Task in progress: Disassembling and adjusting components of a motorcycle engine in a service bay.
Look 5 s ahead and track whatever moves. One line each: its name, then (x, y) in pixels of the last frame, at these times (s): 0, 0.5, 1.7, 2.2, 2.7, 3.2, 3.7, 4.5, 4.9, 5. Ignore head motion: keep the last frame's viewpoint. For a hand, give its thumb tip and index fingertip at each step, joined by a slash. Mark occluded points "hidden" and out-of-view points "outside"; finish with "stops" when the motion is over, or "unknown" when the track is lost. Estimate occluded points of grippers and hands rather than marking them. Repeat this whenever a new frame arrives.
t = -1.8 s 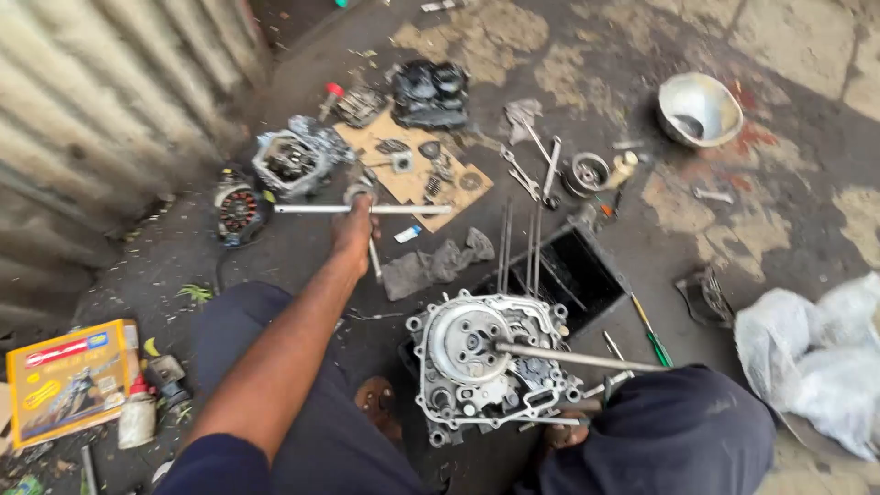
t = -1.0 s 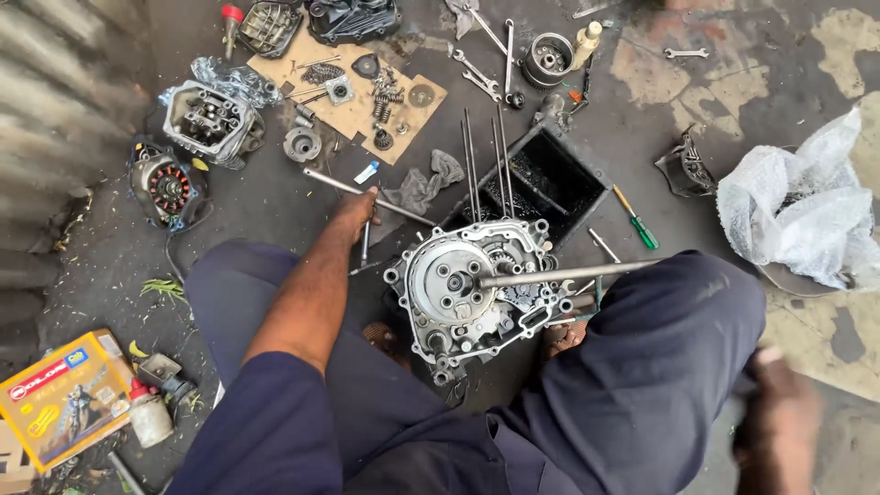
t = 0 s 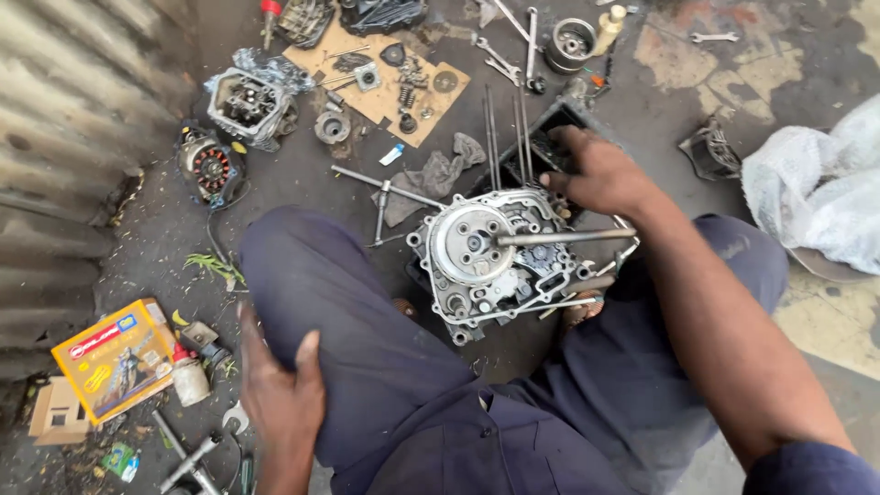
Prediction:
clutch holder rod with perforated disc: (550, 238) (564, 219) (548, 246) (546, 240) (549, 236) (558, 230) (578, 221) stops
open engine crankcase: (495, 258) (513, 243) (504, 256) (502, 254) (504, 251) stops
left hand: (317, 330)/(270, 321) (482, 248)/(470, 184) (480, 285)/(461, 202) (481, 285)/(459, 202) (484, 282)/(459, 202) (476, 277)/(455, 196) (476, 288)/(459, 207) (479, 275)/(465, 197) stops
right hand: (546, 183)/(563, 135) (618, 235)/(601, 205) (599, 261)/(595, 242) (585, 256)/(586, 227) (572, 260)/(572, 224) (572, 251)/(574, 210) outside unknown

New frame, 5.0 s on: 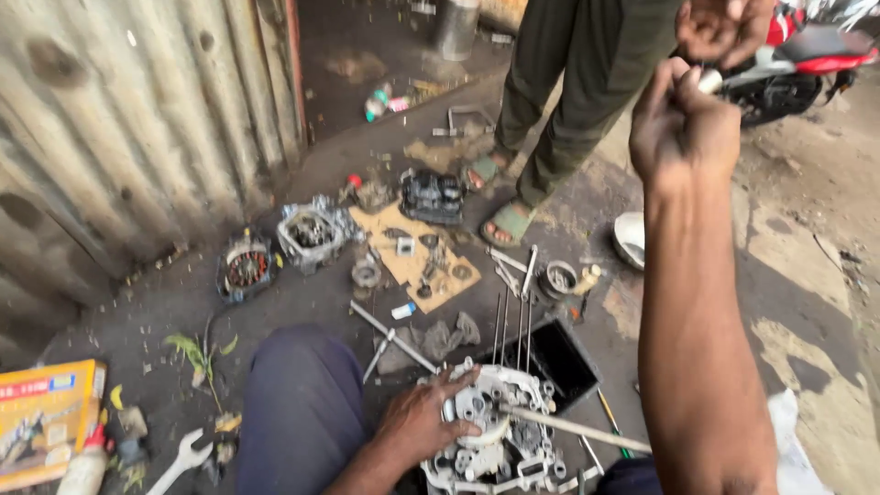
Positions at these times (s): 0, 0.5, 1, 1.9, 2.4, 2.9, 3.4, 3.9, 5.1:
chrome T-handle wrench: (390, 334) (390, 334) (390, 334) (394, 330) (389, 333) (382, 272) (491, 385) (542, 404) (550, 439)
small steel socket: (710, 81) (499, 363) (473, 394) (490, 401) (500, 378) stops
left hand: (477, 436)/(475, 369) (471, 421)/(465, 353) (472, 434)/(471, 364) (388, 340)/(394, 331) (385, 346)/(392, 324) (383, 289)/(383, 258) (466, 383)/(507, 356) (520, 419)/(572, 389) (441, 408)/(438, 404)
right hand: (705, 74)/(691, 64) (486, 382)/(480, 359) (483, 408)/(473, 391) (493, 421)/(493, 394) (518, 388)/(528, 368) (547, 371)/(558, 364) (513, 361)/(478, 369) (519, 421)/(528, 391) (565, 450)/(517, 411)

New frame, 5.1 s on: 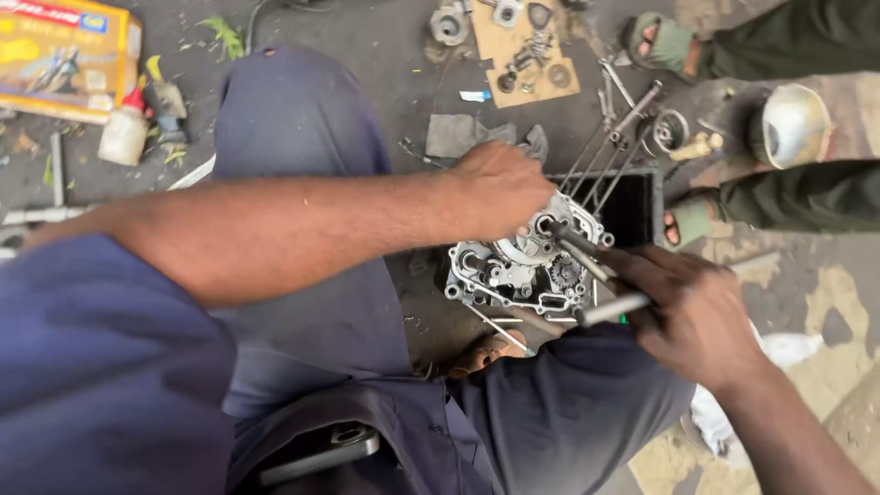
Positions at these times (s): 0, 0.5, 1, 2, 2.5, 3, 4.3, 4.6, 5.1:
chrome T-handle wrench: (646, 297) (600, 231) (583, 201) (629, 217) (644, 216) (676, 239) (604, 197) (613, 200) (627, 218)
left hand: (510, 208)/(509, 203) (520, 207)/(519, 195) (572, 225)/(534, 202) (572, 201)/(566, 198) (559, 176)/(550, 173) (567, 171)/(558, 171) (555, 162)/(547, 165) (561, 157)/(553, 162) (545, 215)/(588, 189)
right hand: (645, 309)/(613, 251) (595, 244)/(567, 194) (586, 210)/(612, 164) (669, 232)/(714, 246) (665, 225)/(699, 220) (646, 219)/(699, 235) (632, 263)/(662, 281) (642, 268)/(664, 281) (624, 271)/(654, 292)

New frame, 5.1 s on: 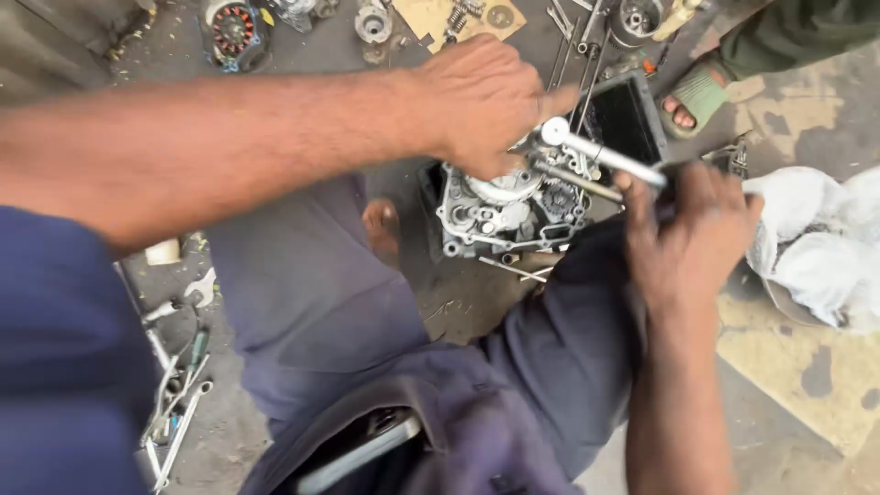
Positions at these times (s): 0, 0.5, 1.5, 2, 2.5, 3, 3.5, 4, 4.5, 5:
chrome T-handle wrench: (554, 132) (416, 173) hidden (317, 102) (318, 144) (370, 138) stops
clutch holder rod with perforated disc: (584, 183) (594, 207) (683, 174) (556, 304) (519, 295) stops
small steel socket: hidden hidden (407, 176) (407, 176) (410, 139) hidden hidden hidden hidden hidden
left hand: (503, 156)/(547, 107) (533, 143)/(543, 70) outside (338, 92)/(351, 104) (358, 146)/(359, 156) (386, 40)/(387, 14) (449, 44)/(463, 27) (445, 206)/(510, 134) (440, 198)/(512, 135) (424, 196)/(469, 146)
right hand: (622, 190)/(669, 203) (532, 193)/(543, 166) (640, 194)/(661, 178) (629, 269)/(628, 263) (485, 186)/(495, 169) (570, 261)/(580, 255) (506, 278)/(510, 278) (498, 274)/(500, 272) (493, 271)/(499, 267) (493, 267)/(497, 264)

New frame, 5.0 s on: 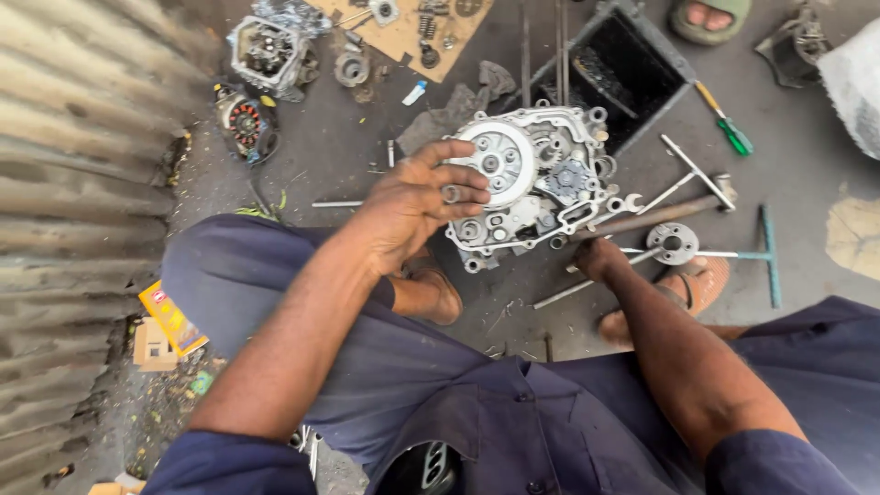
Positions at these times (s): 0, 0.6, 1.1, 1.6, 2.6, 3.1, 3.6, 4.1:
round metal oil filter rotor: (351, 69) (351, 69) (351, 69) (335, 24) (586, 73) (551, 108) (547, 108) (546, 146)
left hand: (447, 213)/(475, 152) (392, 87)/(409, 85) (364, 57)/(361, 66) (366, 40)/(360, 45) (630, 23)/(625, 47) (554, 82)/(554, 85) (526, 120)/(540, 105) (428, 120)/(450, 122)
right hand: (575, 258)/(580, 253) (594, 263)/(596, 258) (609, 284)/(615, 273) unknown

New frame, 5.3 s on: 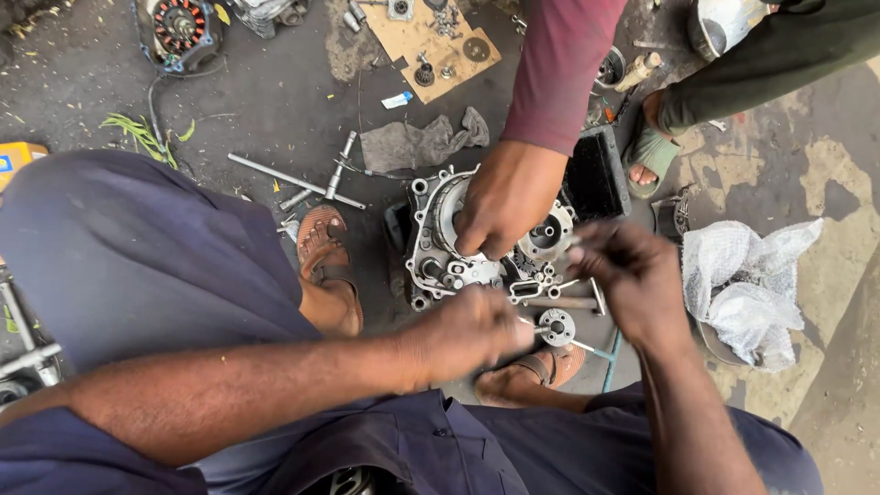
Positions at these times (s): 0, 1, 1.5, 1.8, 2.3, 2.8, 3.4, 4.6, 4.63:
small dark lock nut: hidden hidden (532, 314) (593, 277) (571, 233) (548, 236) (553, 234) (558, 239) (558, 239)
left hand: (530, 333)/(512, 341) (523, 334)/(527, 326) (521, 309)/(526, 312) (515, 327)/(520, 337) (524, 357)/(525, 363) (524, 369)/(522, 373) (524, 380)/(520, 378) (524, 367)/(521, 360) (526, 362)/(523, 355)
right hand: (568, 260)/(565, 248) (562, 301)/(557, 280) (547, 332)/(538, 320) (606, 286)/(607, 267) (565, 251)/(568, 224) (544, 255)/(554, 228) (544, 248)/(561, 232) (556, 256)/(567, 235) (556, 256)/(567, 233)

